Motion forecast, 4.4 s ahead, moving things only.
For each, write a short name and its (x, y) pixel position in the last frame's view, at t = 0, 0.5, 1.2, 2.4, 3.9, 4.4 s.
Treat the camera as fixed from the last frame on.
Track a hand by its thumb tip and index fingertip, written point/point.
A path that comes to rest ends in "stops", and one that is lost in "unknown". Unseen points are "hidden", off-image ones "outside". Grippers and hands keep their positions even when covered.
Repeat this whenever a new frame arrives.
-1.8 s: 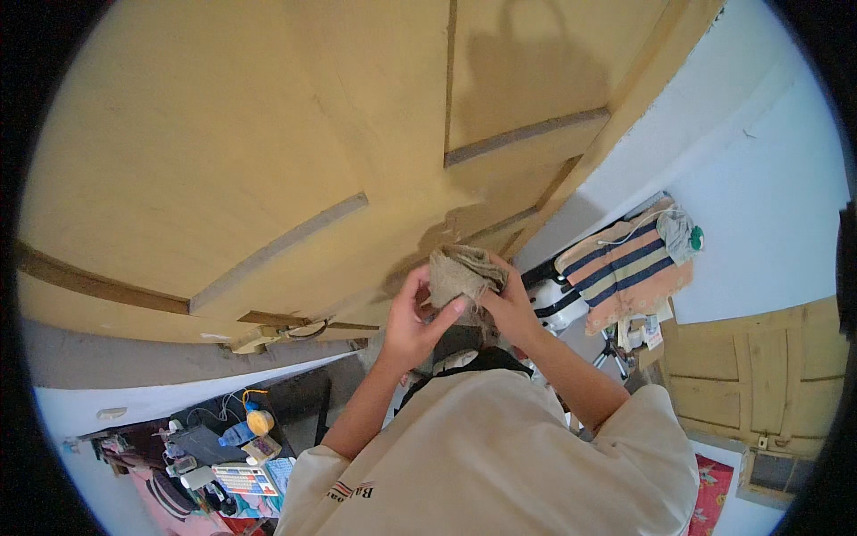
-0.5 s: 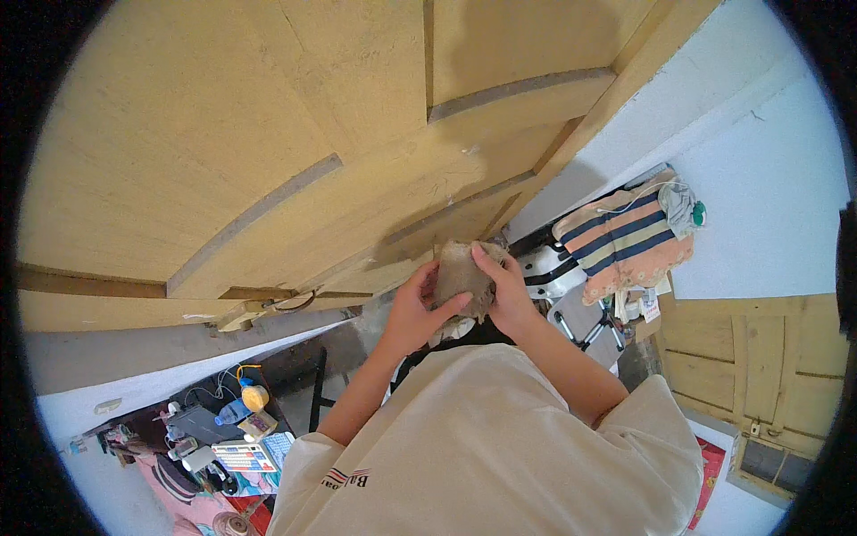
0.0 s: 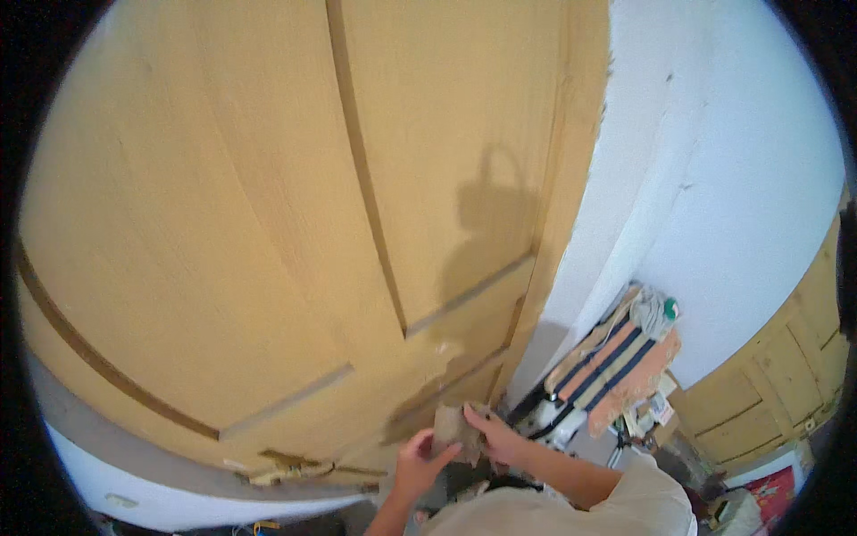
gray-brown cleaning cloth: (458, 430) (501, 387) (602, 250) hidden outside outside
left hand: (455, 449)/(444, 437) (440, 420)/(430, 403) (455, 433)/(448, 420) (376, 391)/(382, 395) stops
right hand: (466, 407)/(450, 410) (501, 379)/(504, 357) (604, 255)/(612, 220) unknown

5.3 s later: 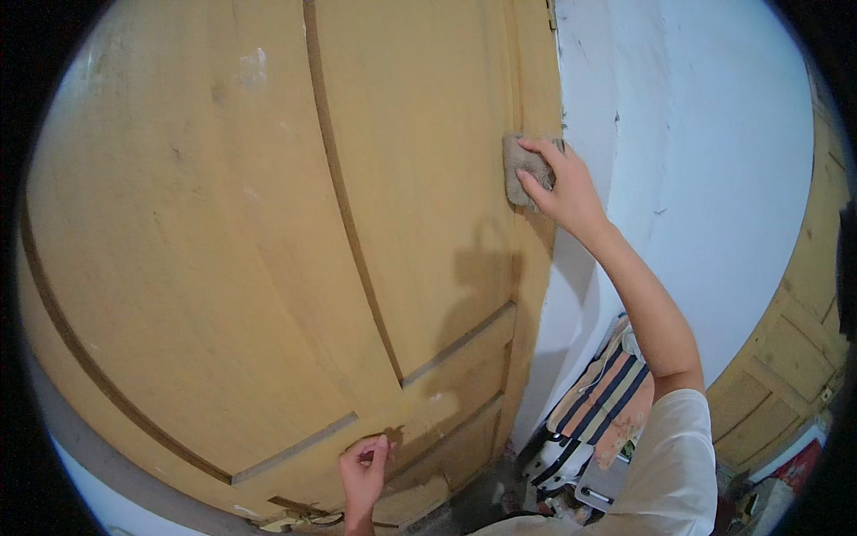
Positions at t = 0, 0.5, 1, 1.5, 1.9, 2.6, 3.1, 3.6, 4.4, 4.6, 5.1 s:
gray-brown cleaning cloth: (529, 170) (529, 143) (529, 228) (529, 215) (525, 272) (536, 139) outside outside outside outside outside
left hand: (383, 440)/(388, 442) (384, 439)/(388, 443) (383, 440)/(387, 445) (384, 440)/(387, 444) (383, 442)/(385, 446) (386, 440)/(387, 441) (385, 438)/(385, 440) (373, 442)/(375, 443) (368, 445)/(367, 442) stops
right hand: (528, 171)/(527, 143) (526, 146)/(527, 117) (527, 236)/(526, 208) (527, 219)/(528, 191) (524, 277)/(523, 251) (538, 132)/(557, 94) outside outside outside outside outside

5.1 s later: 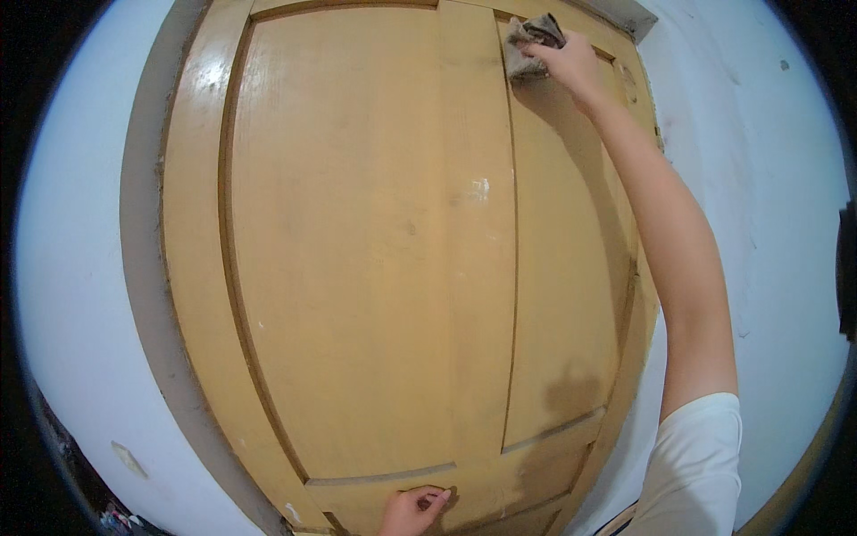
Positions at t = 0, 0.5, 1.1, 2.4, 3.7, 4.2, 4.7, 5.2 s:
gray-brown cleaning cloth: (532, 48) (534, 108) (542, 178) (545, 180) (538, 276) (553, 196) (539, 276) (531, 373)
left hand: (447, 494)/(445, 494) (450, 495)/(448, 497) outside outside (451, 492)/(442, 505) stops
right hand: (523, 50)/(530, 45) (521, 109)/(531, 101) (539, 181)/(543, 157) (540, 183)/(542, 160) (534, 281)/(538, 256) (544, 193)/(550, 180) (532, 283)/(536, 255) (528, 387)/(535, 356)

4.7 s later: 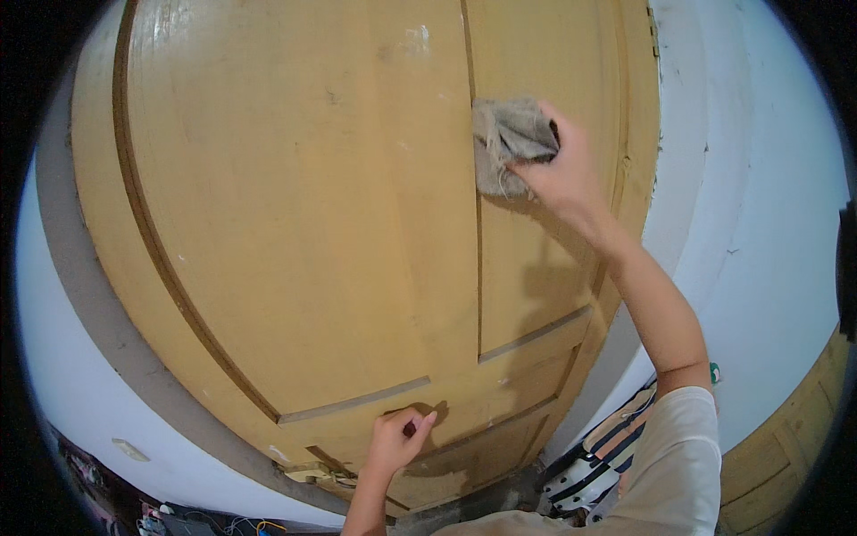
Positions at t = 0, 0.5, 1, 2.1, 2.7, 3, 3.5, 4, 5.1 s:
gray-brown cleaning cloth: (512, 145) (508, 267) (515, 229) (497, 356) (505, 343) (514, 277) (503, 315) (509, 282) (502, 164)
right hand: (502, 154)/(506, 119) (507, 284)/(513, 247) (507, 250)/(523, 217) (515, 355)/(497, 336) (533, 334)/(510, 323) (547, 270)/(517, 255) (522, 313)/(505, 302) (537, 274)/(512, 258) (513, 159)/(507, 135)

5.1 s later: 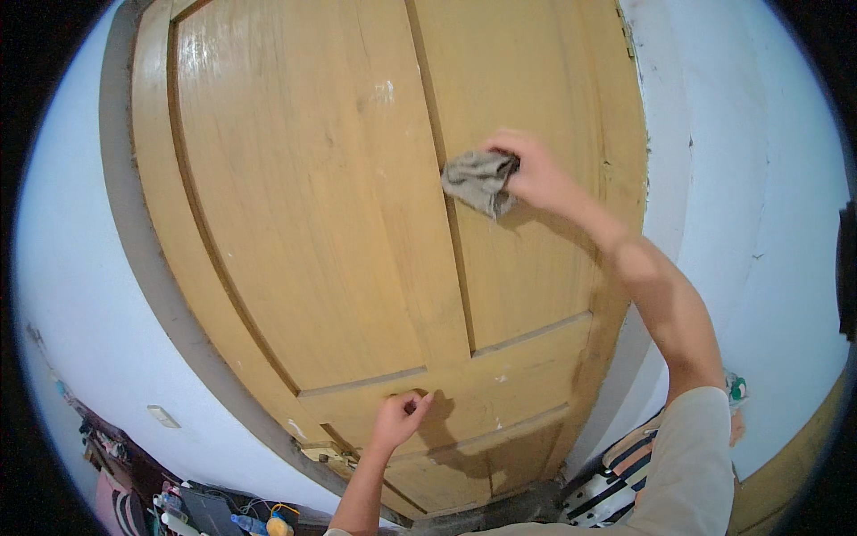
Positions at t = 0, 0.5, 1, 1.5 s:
gray-brown cleaning cloth: (479, 181) (469, 106) (468, 181) (466, 95)
left hand: (429, 398)/(420, 411) (436, 284)/(428, 286) (397, 26)/outside (392, 1)/outside
right hand: (489, 175)/(481, 156) (481, 108)/(467, 82) (490, 172)/(465, 160) (483, 90)/(460, 72)

